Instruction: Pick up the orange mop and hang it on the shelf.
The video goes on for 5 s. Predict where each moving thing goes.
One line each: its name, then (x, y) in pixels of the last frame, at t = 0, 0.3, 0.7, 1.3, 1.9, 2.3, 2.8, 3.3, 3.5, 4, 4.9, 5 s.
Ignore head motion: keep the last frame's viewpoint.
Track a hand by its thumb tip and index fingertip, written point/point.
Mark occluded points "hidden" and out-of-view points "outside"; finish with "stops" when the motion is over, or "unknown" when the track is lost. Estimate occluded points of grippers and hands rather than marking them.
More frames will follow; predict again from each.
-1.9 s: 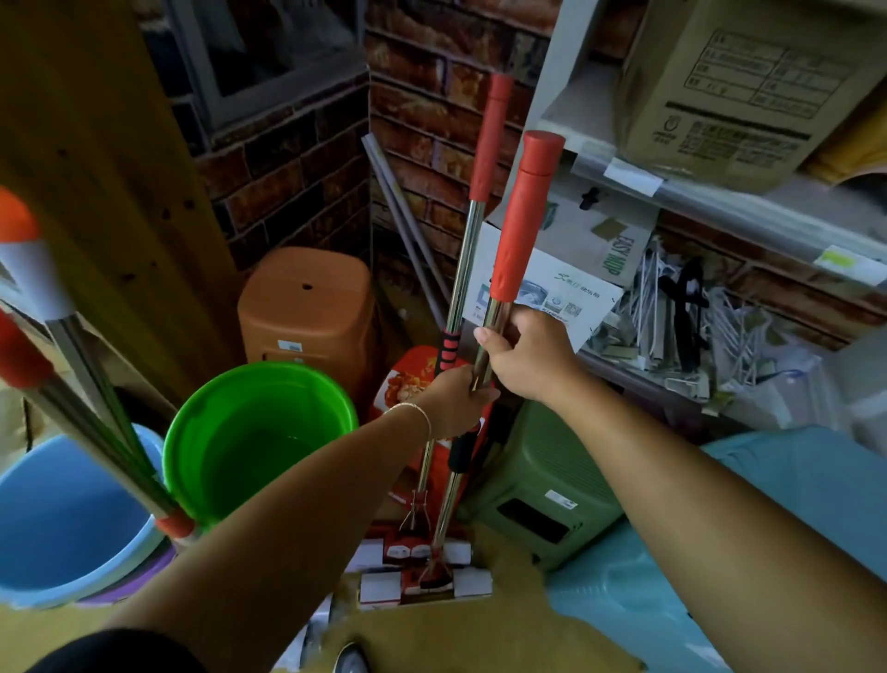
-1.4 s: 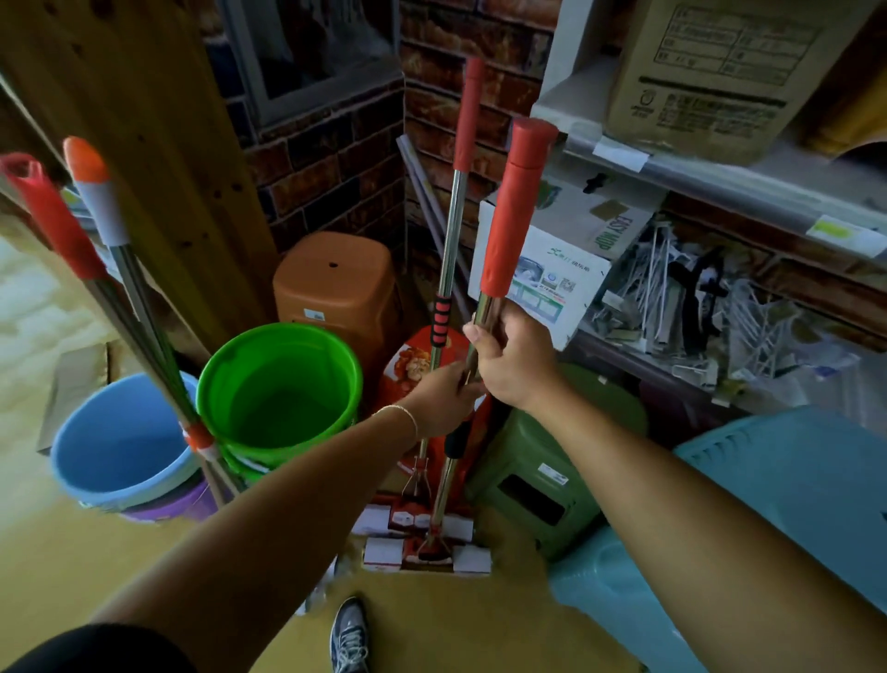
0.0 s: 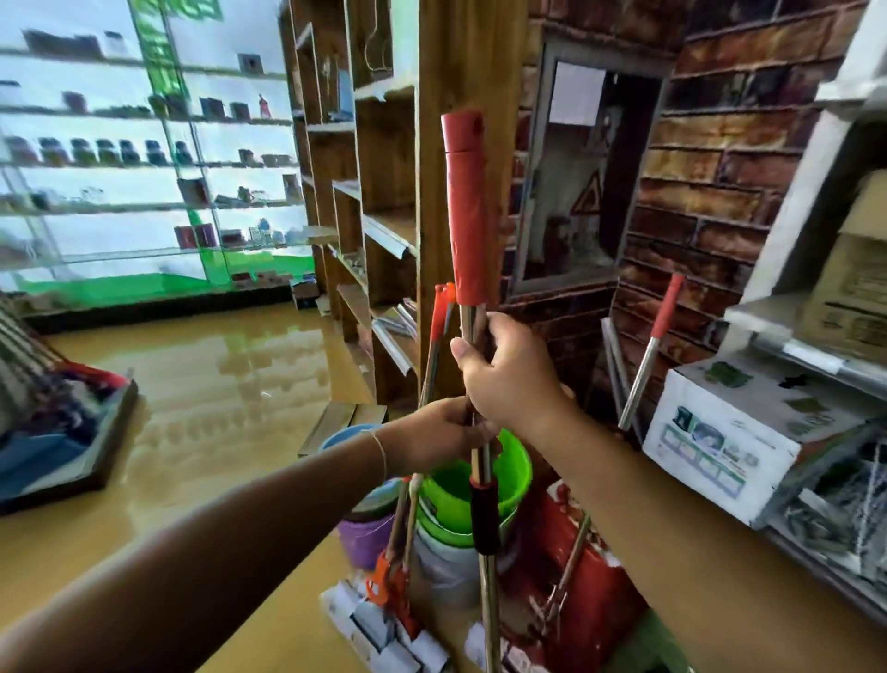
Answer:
orange-red handled sponge mop: (485, 516) (294, 515) (16, 514) outside outside outside outside outside outside outside outside outside
left hand: (494, 434)/(502, 434) (327, 413)/(342, 413) (81, 383)/(91, 387) outside outside outside outside outside outside outside outside outside
right hand: (452, 337)/(456, 339) (251, 320)/(253, 323) outside outside outside outside outside outside outside outside outside outside

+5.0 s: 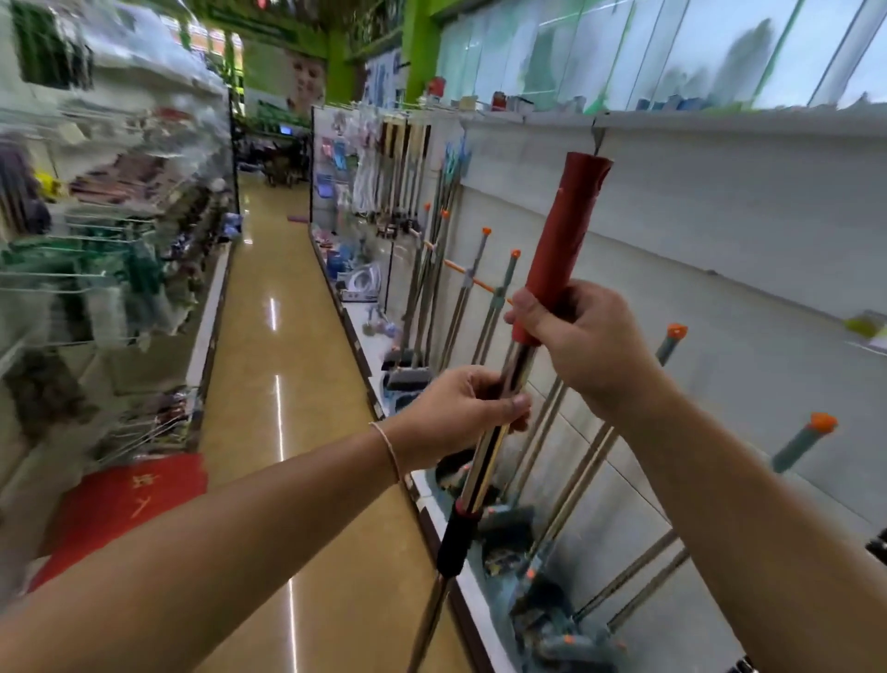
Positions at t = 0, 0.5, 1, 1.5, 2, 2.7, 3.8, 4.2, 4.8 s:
orange-red handled sponge mop: (456, 541) (421, 390) (339, 343) (234, 321) (210, 287) (191, 277) (194, 260) (190, 267) (154, 295)
left hand: (521, 401)/(526, 406) (432, 295)/(437, 299) (332, 252)/(333, 260) (219, 225)/(225, 232) (149, 186)/(157, 195) (84, 162)/(89, 176) (94, 146)/(94, 160) (76, 140)/(85, 156) (10, 133)/(23, 154)
right hand: (512, 290)/(517, 299) (416, 220)/(418, 228) (306, 188)/(308, 193) (182, 152)/(186, 160) (97, 104)/(101, 121) (43, 67)/(34, 91) (54, 55)/(32, 76) (25, 31)/outside outside

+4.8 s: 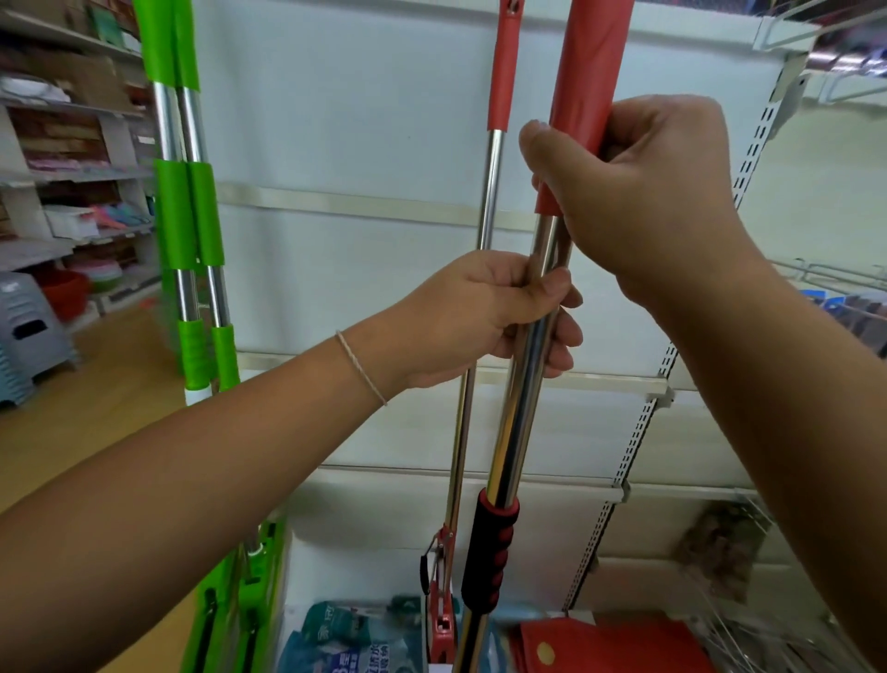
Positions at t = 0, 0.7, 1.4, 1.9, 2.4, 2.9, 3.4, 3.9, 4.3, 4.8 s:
orange-red handled sponge mop: (488, 552) (462, 420) (477, 364) (484, 359) (477, 361) (469, 347) (471, 338) stops
left hand: (557, 283)/(571, 310) (536, 175)/(528, 210) (550, 136)/(538, 172) (545, 136)/(542, 164) (524, 147)/(515, 197) (508, 153)/(495, 200) (505, 159)/(491, 200) (505, 157)/(493, 202) (453, 243)/(436, 249) (276, 253)/(261, 239)
right hand: (533, 121)/(548, 173) (488, 23)/(507, 61) (510, 1)/(526, 43) (508, 17)/(526, 51) (490, 75)/(503, 95) (491, 82)/(507, 110) (490, 92)/(501, 127) (485, 95)/(502, 121) (471, 169)/(496, 199) (312, 202)/(351, 234)

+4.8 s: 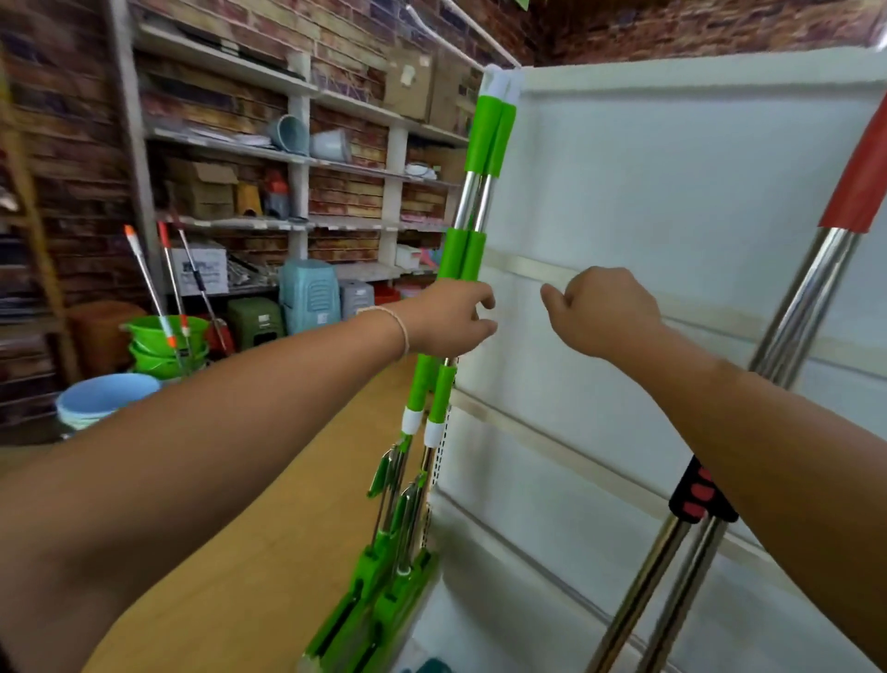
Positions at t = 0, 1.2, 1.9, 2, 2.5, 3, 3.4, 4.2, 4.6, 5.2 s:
left hand: (499, 321)/(493, 305) (22, 278)/(32, 261) (127, 232)/(127, 222) (133, 231)/(132, 222) (156, 231)/(155, 226) (191, 222)/(194, 220) (227, 230)/(228, 228) (268, 222)/(266, 220) (276, 215)/(276, 213) (246, 220)/(242, 220)
right hand: (551, 281)/(580, 319) (82, 238)/(121, 264) (163, 214)/(186, 229) (166, 214)/(190, 228) (187, 222)/(204, 232) (214, 213)/(227, 223) (248, 219)/(258, 228) (282, 212)/(290, 217) (289, 208)/(296, 211) (261, 211)/(269, 214)

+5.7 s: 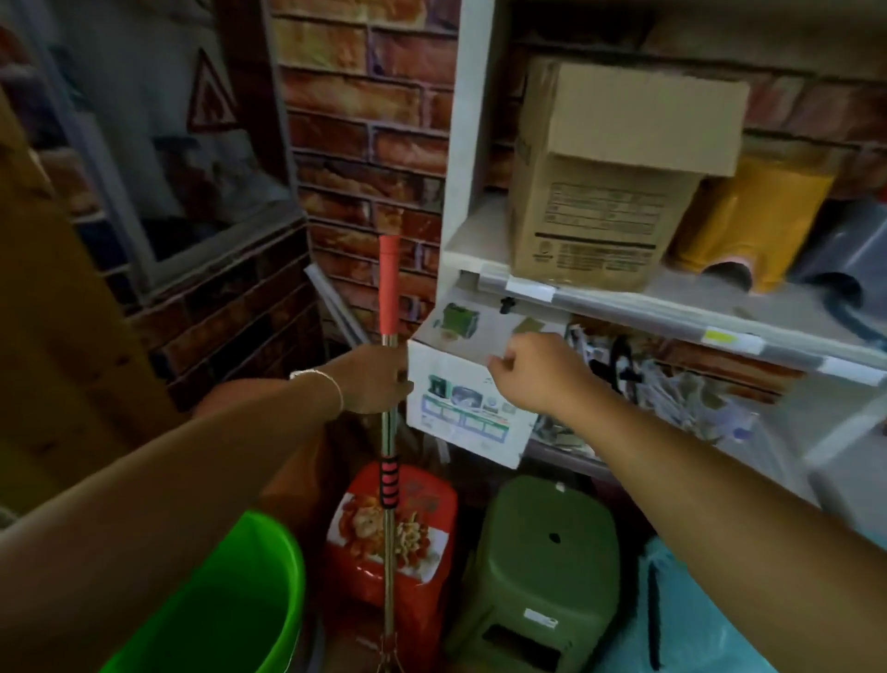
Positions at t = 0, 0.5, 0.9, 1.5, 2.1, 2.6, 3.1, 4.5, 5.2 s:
orange-red handled sponge mop: (389, 483) (389, 484) (389, 494) (395, 535) (387, 619) outside outside hidden hidden
left hand: (408, 382)/(397, 379) (378, 427)/(366, 427) (386, 421)/(373, 412) (422, 408)/(423, 425) (413, 529)/(400, 547) outside outside unknown
right hand: (490, 354)/(523, 377) (377, 349)/(392, 342) (371, 331)/(382, 335) (371, 323)/(391, 345) (318, 443)/(359, 469) outside outside unknown

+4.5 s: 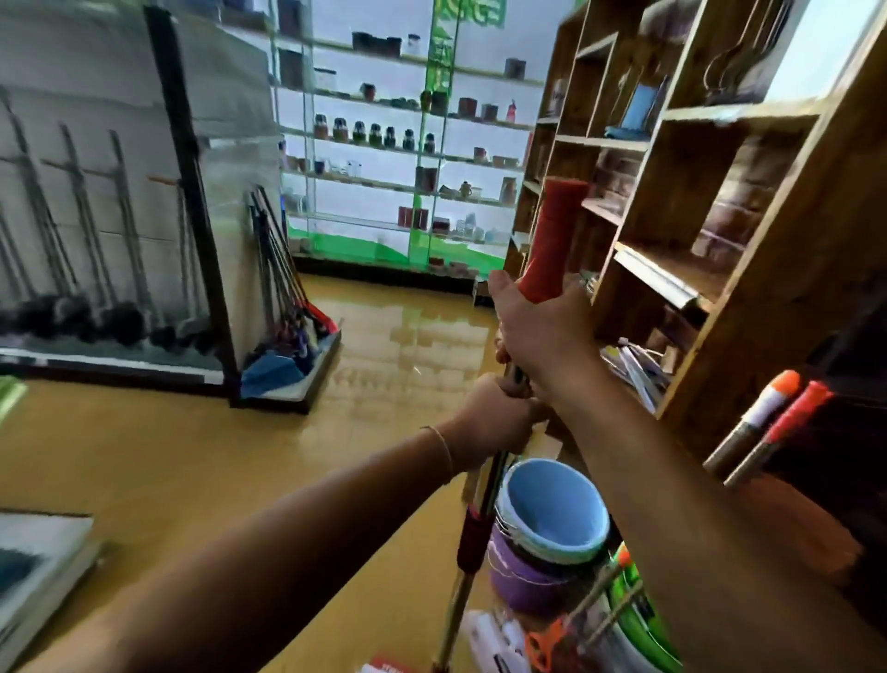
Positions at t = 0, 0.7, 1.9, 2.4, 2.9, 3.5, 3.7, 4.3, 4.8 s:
orange-red handled sponge mop: (474, 541) (314, 356) (189, 241) (152, 218) (117, 191) (30, 172) outside outside outside
left hand: (545, 413)/(541, 422) (349, 285)/(345, 291) (214, 201)/(210, 204) (167, 187)/(165, 188) (115, 164)/(114, 170) (15, 144)/(11, 151) outside outside outside
right hand: (494, 265)/(509, 285) (295, 192)/(308, 215) (154, 136)/(166, 149) (112, 128)/(124, 139) (58, 107)/(74, 116) outside outside outside outside

